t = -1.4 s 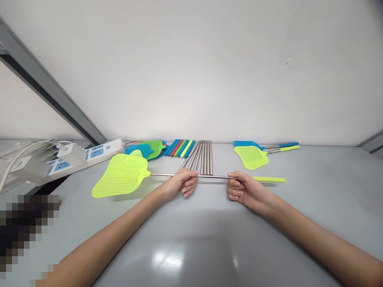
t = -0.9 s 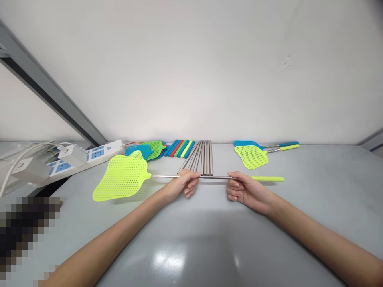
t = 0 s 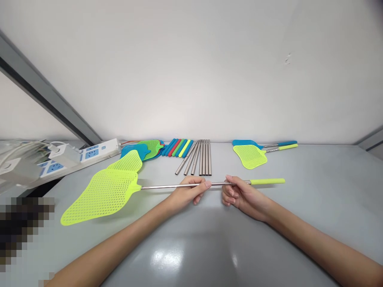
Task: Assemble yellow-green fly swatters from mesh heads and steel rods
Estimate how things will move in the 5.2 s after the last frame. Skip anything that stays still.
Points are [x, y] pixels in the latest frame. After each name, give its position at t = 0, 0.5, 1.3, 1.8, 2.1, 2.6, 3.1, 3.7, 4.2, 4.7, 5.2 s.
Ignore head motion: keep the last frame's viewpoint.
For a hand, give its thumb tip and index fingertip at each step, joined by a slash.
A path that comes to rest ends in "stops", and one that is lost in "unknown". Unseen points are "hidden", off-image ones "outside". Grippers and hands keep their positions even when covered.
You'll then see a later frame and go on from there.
yellow-green fly swatter with steel rod: [186, 186] [187, 188] [184, 187] [185, 183] [185, 183] [185, 183] [184, 182] [184, 184] [183, 186] [177, 194] [177, 196]
left hand: [210, 184]/[201, 199] [212, 184]/[202, 201] [210, 182]/[202, 199] [209, 178]/[203, 195] [209, 180]/[203, 196] [209, 180]/[203, 194] [207, 179]/[203, 194] [208, 180]/[203, 196] [209, 181]/[205, 197] [216, 181]/[221, 208] [218, 185]/[223, 210]
right hand: [229, 176]/[237, 195] [229, 174]/[235, 193] [228, 172]/[232, 190] [228, 172]/[232, 190] [228, 172]/[233, 191] [229, 173]/[233, 191] [229, 176]/[233, 189] [229, 176]/[233, 189] [229, 176]/[230, 192] [222, 183]/[225, 204] [221, 186]/[229, 206]

